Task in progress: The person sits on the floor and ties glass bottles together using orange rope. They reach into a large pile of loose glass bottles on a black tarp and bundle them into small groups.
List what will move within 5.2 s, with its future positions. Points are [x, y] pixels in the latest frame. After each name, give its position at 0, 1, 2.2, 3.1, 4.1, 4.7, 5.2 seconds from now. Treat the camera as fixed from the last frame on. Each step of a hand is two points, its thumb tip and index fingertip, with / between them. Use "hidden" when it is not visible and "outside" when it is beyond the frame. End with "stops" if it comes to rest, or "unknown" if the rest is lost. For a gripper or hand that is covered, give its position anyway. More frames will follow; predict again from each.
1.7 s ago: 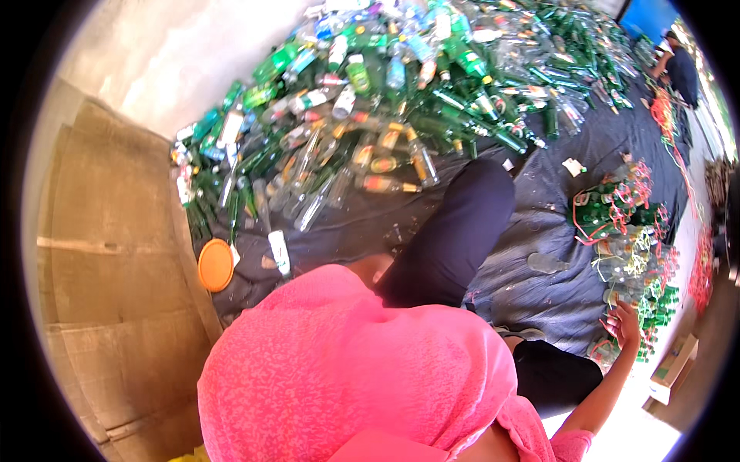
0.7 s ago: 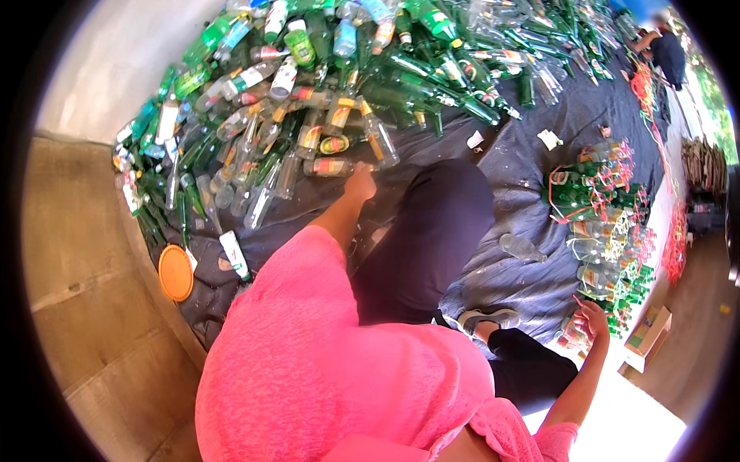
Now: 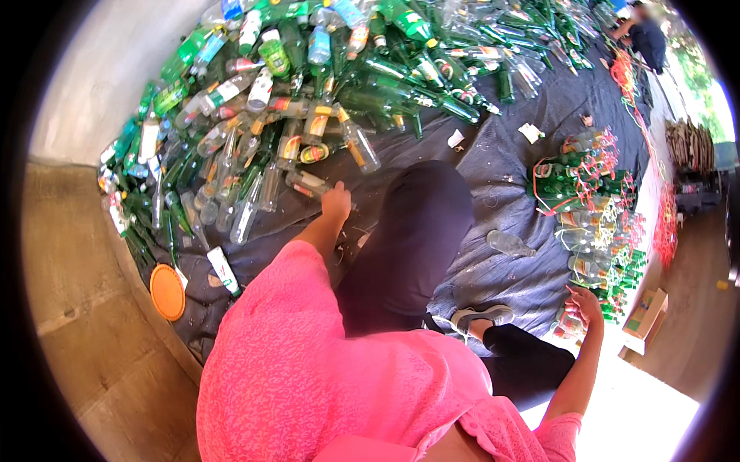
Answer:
clear glass bottle with red and yellow label: [312, 186] [571, 112] [496, 288] [496, 259] stops
left hand: [346, 196]/[344, 194] [591, 83]/[584, 71] [533, 247]/[542, 234] [538, 244]/[547, 233] [544, 242]/[540, 233] [591, 252]/[596, 255] [593, 253]/[588, 251]
right hand: [574, 294]/[571, 289] [600, 282]/[600, 267] [508, 290]/[517, 286] [509, 261]/[520, 262] [530, 268]/[534, 264] [638, 278]/[618, 260] [614, 281]/[607, 276]

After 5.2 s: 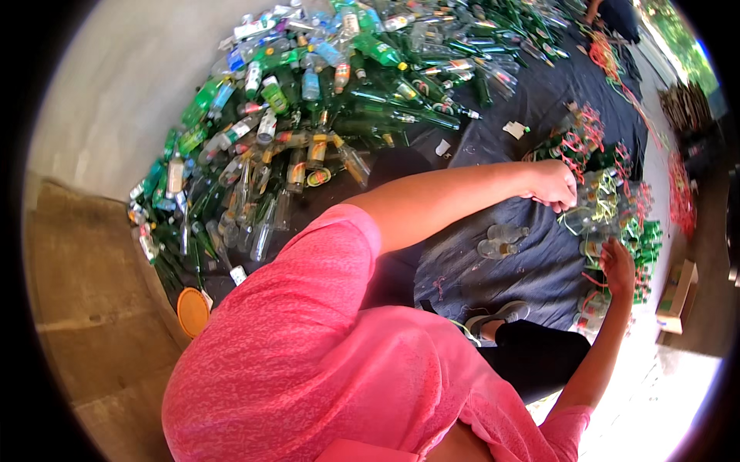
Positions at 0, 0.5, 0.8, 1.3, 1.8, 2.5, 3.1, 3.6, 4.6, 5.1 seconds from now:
clear glass bottle: hidden hidden hidden hidden hidden [251, 215] [248, 208] [290, 196] [473, 273] [472, 270]
left hand: [573, 206]/[569, 208] [578, 163]/[570, 164] [489, 50]/[486, 57] [313, 302]/[311, 303] [328, 246]/[329, 248] [264, 217]/[261, 208] [252, 230]/[249, 225] [283, 164]/[281, 159] [479, 278]/[485, 274] [466, 271]/[478, 258]
right hand: [618, 241]/[609, 240] [625, 256]/[619, 251] [630, 256]/[626, 253] [608, 262]/[604, 261] [606, 254]/[604, 255] [607, 269]/[604, 271] [598, 261]/[594, 261] [595, 261]/[593, 261] [459, 285]/[462, 284] [466, 272]/[474, 273]

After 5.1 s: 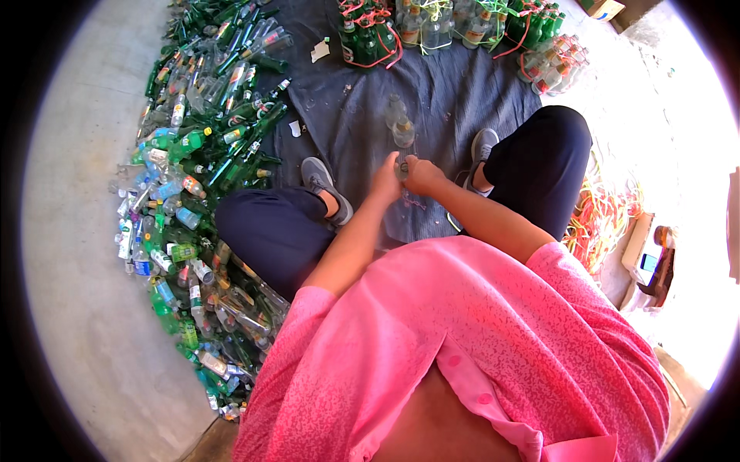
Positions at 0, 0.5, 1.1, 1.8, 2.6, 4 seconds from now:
clear glass bottle: [404, 170] [404, 170] [408, 155] stops
left hand: [401, 176]/[397, 157] [330, 75]/[319, 79] [345, 115]/[347, 101] [357, 119]/[357, 106] [328, 99]/[330, 83] [321, 97]/[320, 99]
right hand: [401, 176]/[408, 168] [407, 164]/[415, 158] [413, 152]/[422, 142] [423, 138]/[426, 123] [461, 46]/[460, 47] [456, 48]/[453, 49]

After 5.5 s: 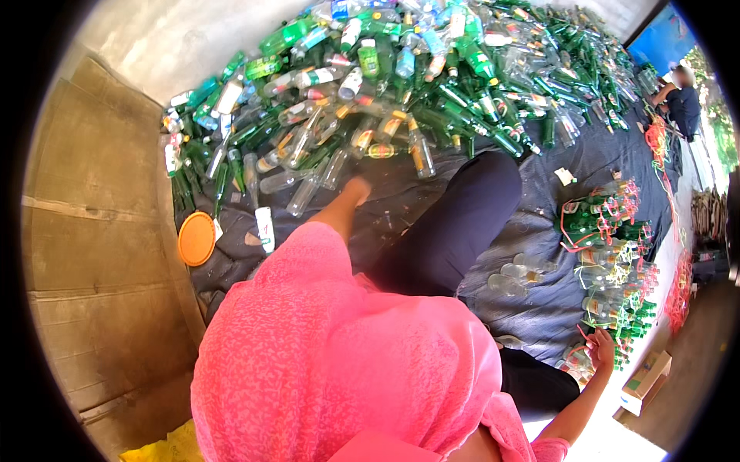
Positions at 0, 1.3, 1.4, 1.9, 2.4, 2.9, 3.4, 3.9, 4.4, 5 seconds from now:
clear unlabeled glass bottle: [281, 181] [285, 184] [286, 184] [265, 174] [389, 107] [601, 213] [546, 252] [494, 291] [498, 300] [498, 300]
left hand: [363, 196]/[363, 194] [323, 178]/[317, 178] [323, 179]/[318, 179] [276, 176]/[273, 177] [379, 82]/[374, 75] [605, 188]/[601, 180] [558, 248]/[558, 238] [501, 289]/[505, 283] [495, 305]/[502, 302] [498, 305]/[506, 305]
right hand: [600, 328]/[596, 326] [596, 341]/[593, 341] [596, 341]/[593, 340] [612, 317]/[608, 317] [621, 298]/[619, 290] [600, 322]/[601, 316] [598, 319]/[599, 316] [593, 323]/[594, 317] stops

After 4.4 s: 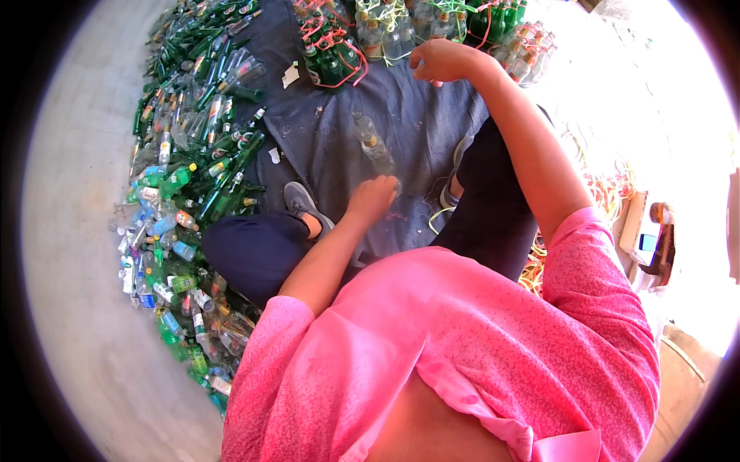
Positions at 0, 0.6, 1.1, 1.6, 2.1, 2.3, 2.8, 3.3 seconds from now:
left hand: [393, 193]/[390, 185] [394, 188]/[394, 179] [393, 186]/[392, 164] [156, 216]/[162, 210] [337, 320]/[339, 321] [329, 329]/[330, 330] [307, 343]/[302, 349] [318, 332]/[312, 346]
right hand: [417, 74]/[418, 71] [416, 79]/[415, 72] [425, 78]/[434, 79] [432, 34]/[424, 36] [462, 55]/[461, 57] [463, 57]/[463, 59] [477, 55]/[477, 58] [467, 49]/[467, 51]

